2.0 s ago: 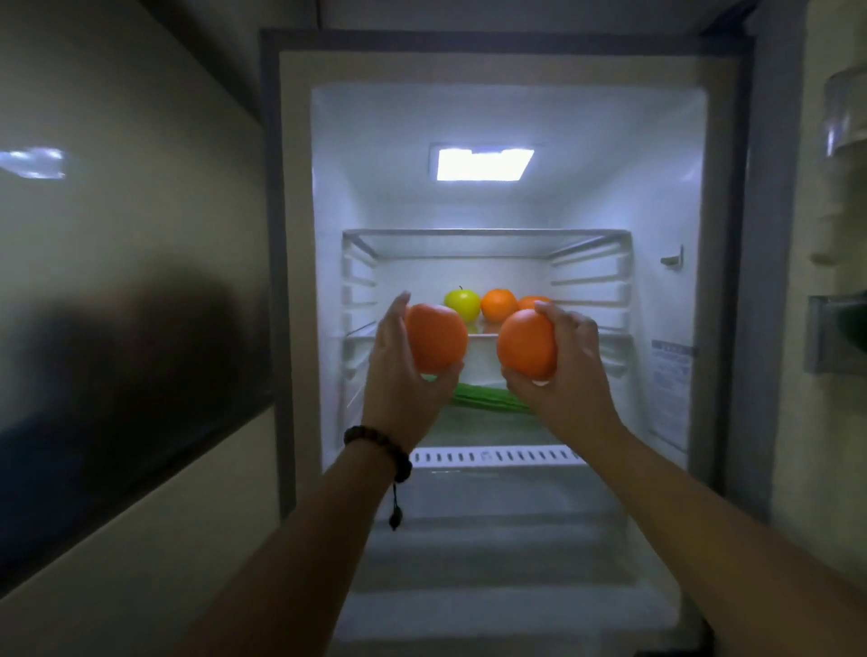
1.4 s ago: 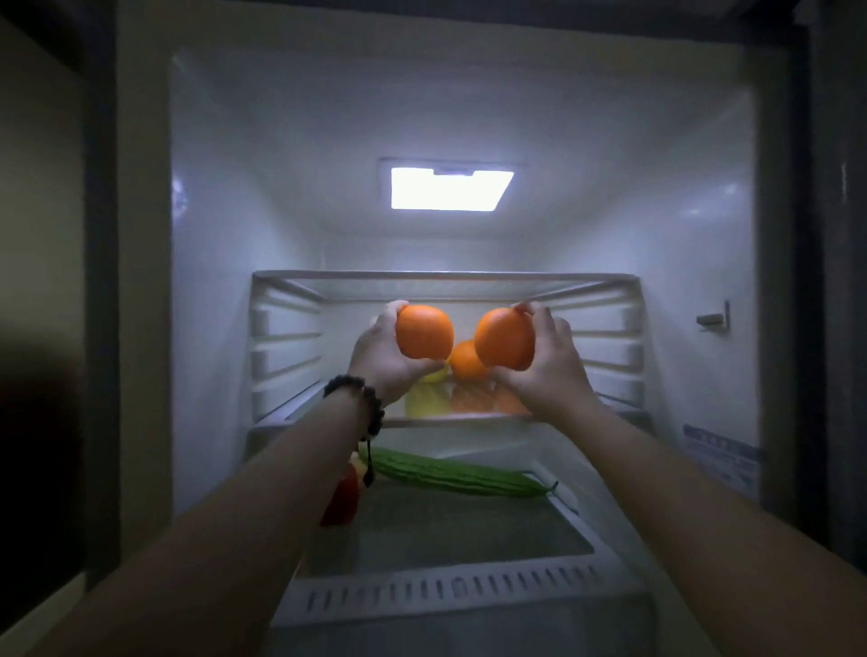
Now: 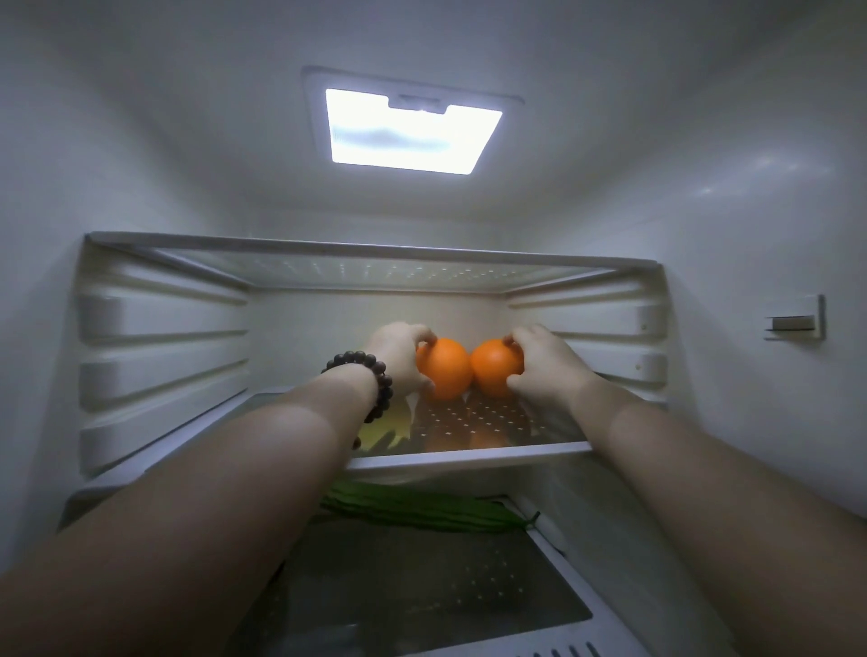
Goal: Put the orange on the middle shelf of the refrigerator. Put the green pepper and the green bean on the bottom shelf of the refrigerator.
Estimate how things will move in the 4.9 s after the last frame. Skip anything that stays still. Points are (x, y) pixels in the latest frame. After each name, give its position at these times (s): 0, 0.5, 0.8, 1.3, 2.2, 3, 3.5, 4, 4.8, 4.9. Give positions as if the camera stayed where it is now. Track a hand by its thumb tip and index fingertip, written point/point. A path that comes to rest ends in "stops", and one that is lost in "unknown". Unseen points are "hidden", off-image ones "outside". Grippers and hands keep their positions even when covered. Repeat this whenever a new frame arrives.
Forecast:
orange: (496, 367) (519, 376) stops
left hand: (435, 384)/(434, 333) (450, 375)/(424, 311) (461, 351)/(429, 298) (469, 383)/(421, 325) unknown
right hand: (508, 375)/(505, 338) (492, 362)/(498, 312) (484, 354)/(490, 321) (497, 358)/(500, 328) unknown

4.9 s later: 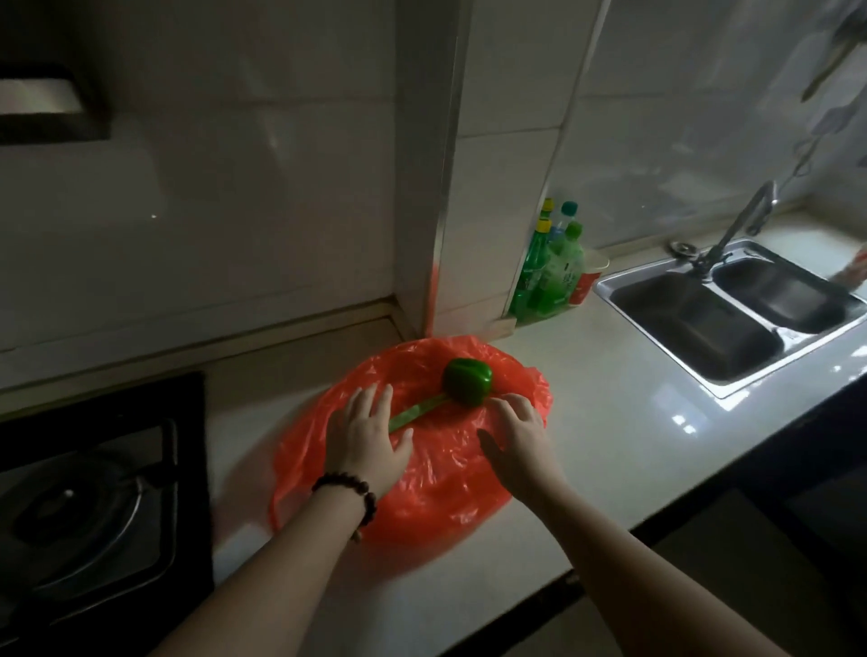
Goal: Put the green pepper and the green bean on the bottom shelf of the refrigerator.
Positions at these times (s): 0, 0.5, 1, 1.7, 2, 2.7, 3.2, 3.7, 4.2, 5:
green bell pepper: (467, 381) (461, 379) (480, 364) (498, 328) (455, 335) outside hidden hidden hidden hidden
green bean pod: (406, 417) (406, 417) (421, 409) (423, 343) (385, 352) hidden hidden hidden hidden hidden
left hand: (410, 422)/(388, 377) (417, 408)/(392, 377) (419, 411)/(412, 386) (424, 362)/(410, 350) (388, 372)/(372, 366) unknown
right hand: (478, 432)/(486, 400) (456, 395)/(465, 345) (477, 376)/(482, 333) (497, 343)/(500, 297) (456, 352)/(451, 302) outside unknown

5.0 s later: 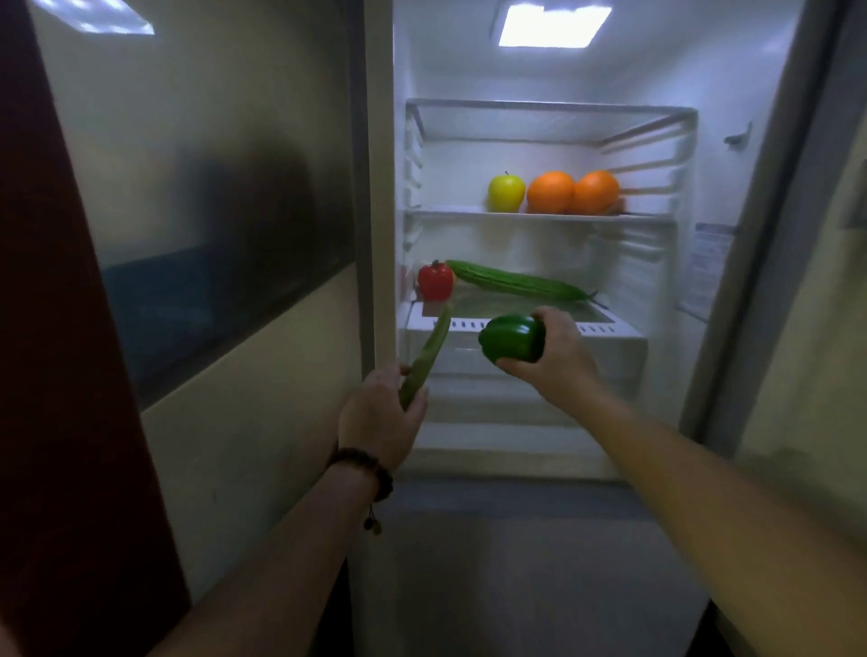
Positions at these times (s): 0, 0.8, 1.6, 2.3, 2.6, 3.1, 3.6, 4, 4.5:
green bell pepper: (512, 340) (434, 286) stops
green bean pod: (424, 360) (423, 337) (522, 282) (535, 294) (530, 299) stops
left hand: (426, 387)/(416, 377) (427, 358)/(417, 346) (514, 300)/(508, 287) (523, 284)/(529, 283) (522, 294)/(516, 295) (549, 283)/(534, 274) (519, 318)/(497, 294) (501, 393)/(475, 351) (600, 577)/(537, 493)
right hand: (497, 360)/(528, 315) (435, 292)/(441, 264) (547, 340)/(560, 317) (566, 331)/(562, 315) (565, 331)/(562, 316) (554, 338)/(562, 319) (544, 338)/(559, 312) (538, 402)/(553, 371) (663, 598)/(656, 519)

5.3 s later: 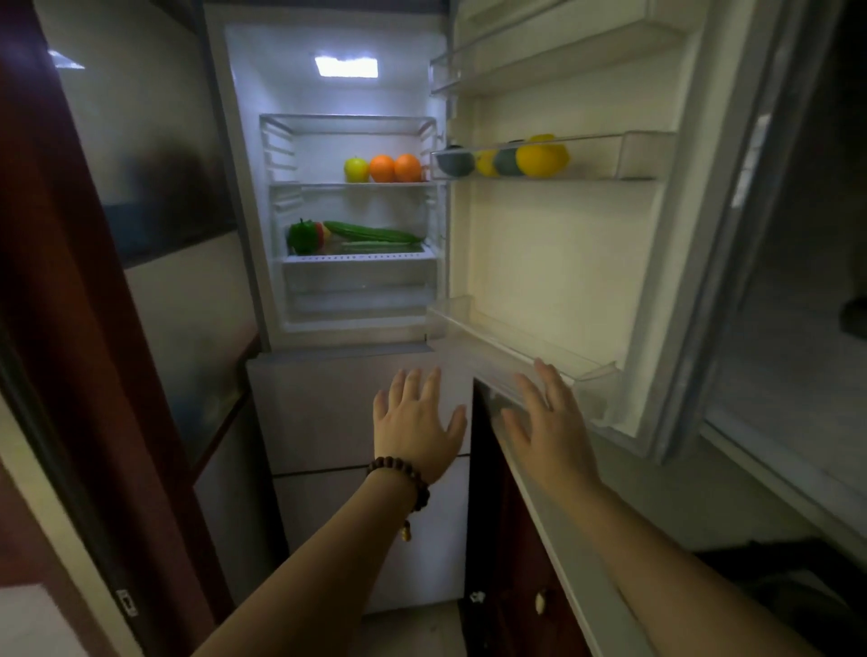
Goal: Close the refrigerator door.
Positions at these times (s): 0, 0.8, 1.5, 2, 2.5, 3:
refrigerator door: (583, 217) (583, 207) (463, 211) (392, 217) (333, 206) (308, 221)
left hand: (461, 400)/(434, 358) (451, 428)/(417, 385) (334, 435)/(277, 392) (257, 433)/(201, 392) (221, 385)/(175, 347) (231, 360)/(197, 326)
right hand: (506, 408)/(516, 377) (546, 425)/(559, 378) (376, 412)/(362, 357) (360, 427)/(339, 360) (245, 374)/(223, 329) (217, 328)/(204, 304)

